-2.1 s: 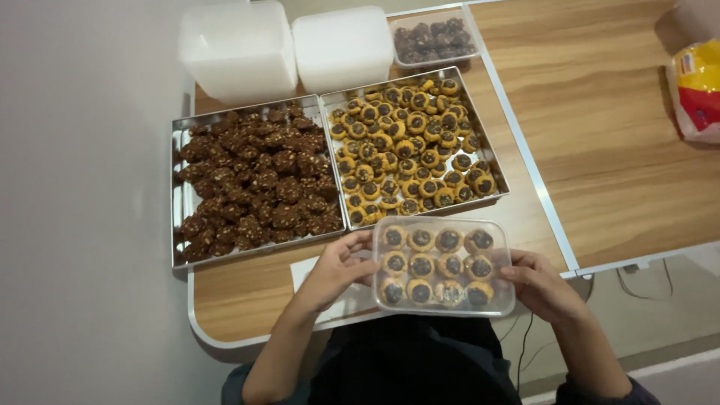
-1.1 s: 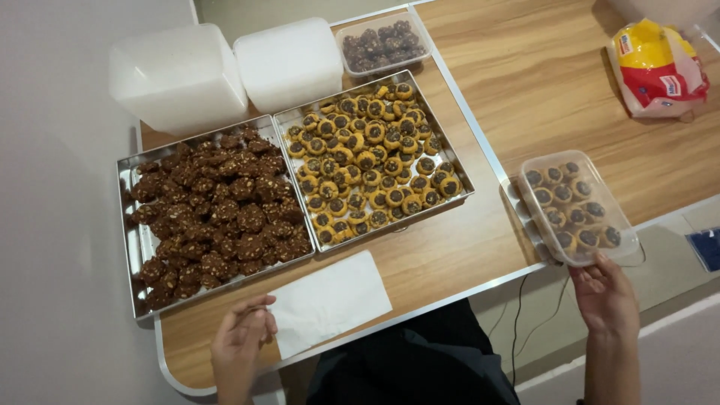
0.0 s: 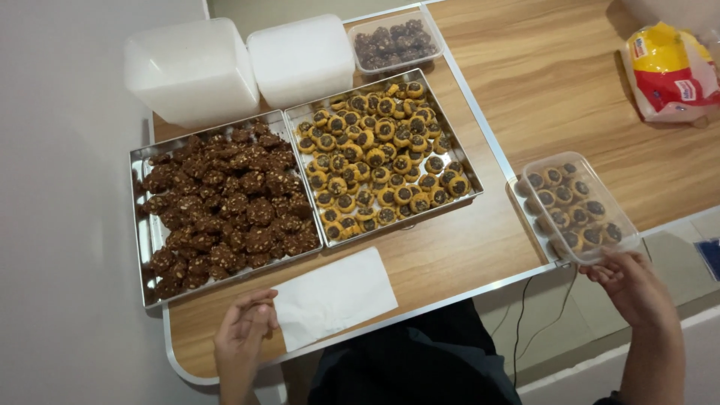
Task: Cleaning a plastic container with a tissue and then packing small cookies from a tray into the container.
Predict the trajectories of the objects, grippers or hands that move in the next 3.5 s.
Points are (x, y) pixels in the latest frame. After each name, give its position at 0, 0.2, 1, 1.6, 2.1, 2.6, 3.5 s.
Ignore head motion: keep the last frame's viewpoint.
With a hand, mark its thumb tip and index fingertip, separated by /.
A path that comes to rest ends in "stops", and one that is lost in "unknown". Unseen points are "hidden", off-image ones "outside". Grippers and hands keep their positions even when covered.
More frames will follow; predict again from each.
left hand: (263, 306)/(269, 295) (265, 305)/(270, 296) (266, 303)/(271, 294) (263, 304)/(268, 295) (259, 304)/(264, 295) (247, 313)/(251, 304) (246, 313)/(248, 303)
right hand: (604, 250)/(595, 257) (600, 255)/(612, 251) (593, 257)/(598, 246) (595, 258)/(612, 247) (602, 252)/(619, 248) (625, 230)/(605, 253) (614, 245)/(630, 232)

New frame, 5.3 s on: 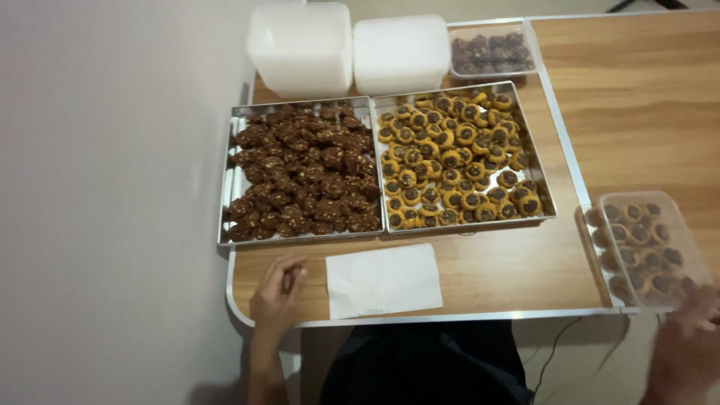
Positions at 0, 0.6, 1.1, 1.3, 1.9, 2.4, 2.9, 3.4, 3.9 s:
white tissue: (384, 281) (384, 281) (384, 281) (384, 281) (384, 281) (384, 281) (384, 281) (395, 283) (449, 278)
empty clear plastic container: (299, 36) (299, 36) (304, 35) (307, 29) (306, 32) (305, 2) (297, 112) (324, 301) (347, 294)
left hand: (303, 270)/(305, 261) (296, 145)/(298, 141) (278, 52)/(282, 53) (271, 48)/(278, 51) (265, 55)/(275, 57) (250, 29)/(260, 28) (225, 157)/(243, 171) (282, 344)/(286, 341) (313, 341)/(316, 332)
right hand: (697, 296)/(699, 284) (437, 153)/(435, 150) (354, 61)/(354, 60) (341, 54)/(343, 47) (348, 47)/(347, 54) (344, 22)/(340, 18) (449, 162)/(454, 156) (428, 274)/(444, 264) (483, 275)/(491, 255)

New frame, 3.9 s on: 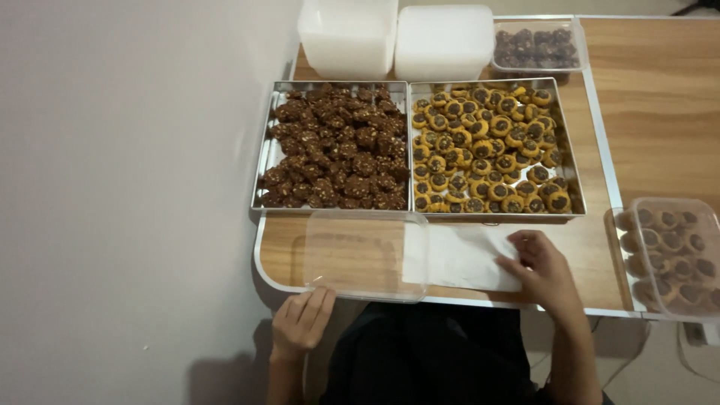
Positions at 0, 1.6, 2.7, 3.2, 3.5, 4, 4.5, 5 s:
white tissue: (464, 258) (570, 257) (530, 245) (457, 219) (435, 230) (396, 261) (394, 265) (383, 290)
empty clear plastic container: (367, 255) (365, 253) (382, 231) (425, 246) (440, 245) (423, 236) (395, 224) (371, 245)
left hand: (329, 298)/(333, 291) (324, 258)/(310, 260) (349, 269)/(341, 251) (385, 282)/(381, 260) (402, 288)/(391, 262) (401, 281)/(369, 259) (392, 276)/(366, 246) (351, 299)/(364, 212)
right hand: (497, 261)/(508, 243) (578, 289)/(619, 266) (512, 281)/(536, 263) (439, 259)/(438, 235) (415, 258)/(415, 234) (408, 286)/(399, 271) (388, 318)/(391, 286) (395, 333)/(381, 324)

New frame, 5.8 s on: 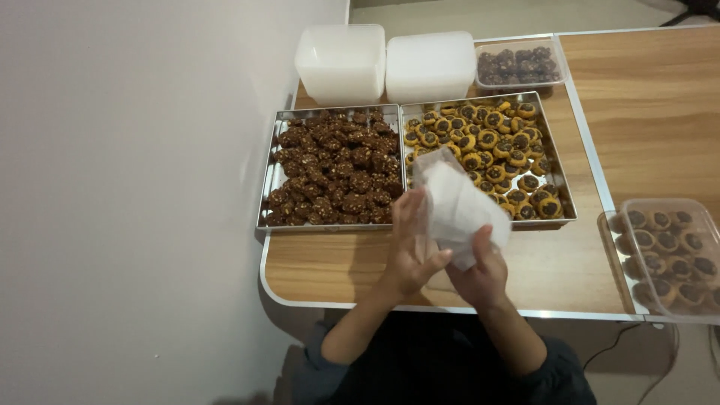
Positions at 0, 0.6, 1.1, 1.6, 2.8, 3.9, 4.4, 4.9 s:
white tissue: (464, 211) (462, 249) (559, 259) (466, 235) (502, 277) (453, 312) (486, 259) (452, 250)
empty clear plastic container: (439, 214) (443, 218) (436, 255) (448, 270) (479, 267) (430, 256) (444, 268) (447, 273)
left hand: (452, 256)/(420, 190) (448, 239)/(428, 174) (422, 252)/(426, 214) (442, 267)/(437, 214) (483, 300)/(469, 239) (423, 282)/(419, 231) (417, 280)/(462, 246) (429, 296)/(454, 254)
right hand: (483, 234)/(454, 224) (457, 259)/(445, 260) (529, 276)/(559, 273) (445, 261)/(450, 234) (538, 269)/(502, 265) (484, 298)/(458, 289) (471, 286)/(493, 234) (447, 281)/(446, 239)

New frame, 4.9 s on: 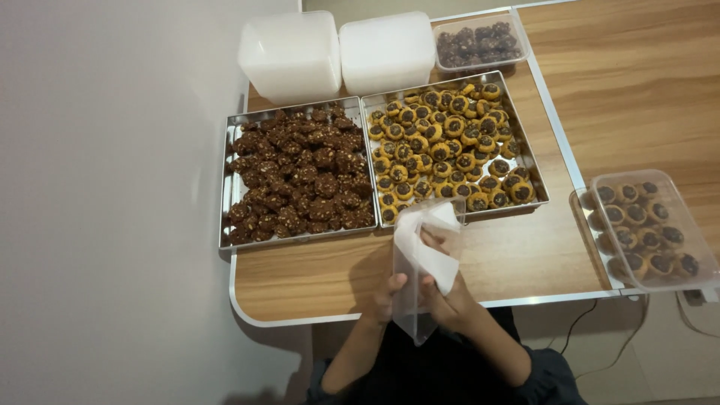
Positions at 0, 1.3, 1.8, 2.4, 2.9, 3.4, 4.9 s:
white tissue: (428, 245) (416, 303) (402, 309) (400, 316) (397, 256) (410, 299) (430, 230)
empty clear plastic container: (425, 268) (377, 253) (383, 246) (383, 249) (413, 265) (371, 253) (426, 245)
left hand: (409, 295)/(431, 247) (360, 292)/(359, 217) (357, 278)/(357, 211) (348, 270)/(357, 206) (373, 283)/(400, 224) (353, 285)/(380, 222) (443, 301)/(415, 245)
right hand: (425, 278)/(420, 233) (418, 339)/(405, 293) (422, 336)/(398, 309) (404, 360)/(379, 306) (393, 294)/(388, 227) (396, 324)/(404, 279) (486, 226)/(431, 217)

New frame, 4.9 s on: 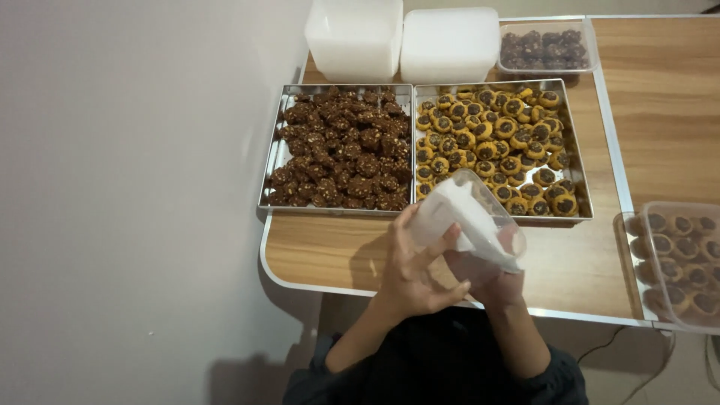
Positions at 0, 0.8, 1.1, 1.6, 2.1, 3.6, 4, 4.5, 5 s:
white tissue: (466, 220) (429, 284) (458, 264) (454, 218) (431, 261) (474, 249) (457, 233) (439, 252) (318, 258)
empty clear plastic container: (464, 231) (414, 227) (417, 241) (432, 254) (394, 230) (419, 226) (389, 215) (316, 209) (192, 305)
left hand: (470, 288)/(453, 228) (402, 243)/(404, 185) (386, 246)/(404, 190) (419, 253)/(439, 230) (378, 247)/(373, 191) (415, 246)/(406, 236) (401, 252)/(374, 250) (334, 248)/(309, 253) (231, 313)/(202, 338)
right hand: (524, 226)/(469, 208) (455, 286)/(425, 261) (478, 271)/(462, 257) (442, 255)/(431, 216) (416, 304)/(424, 264) (462, 281)/(486, 240) (419, 294)/(421, 258) (466, 266)/(460, 275) (329, 241)/(325, 246)

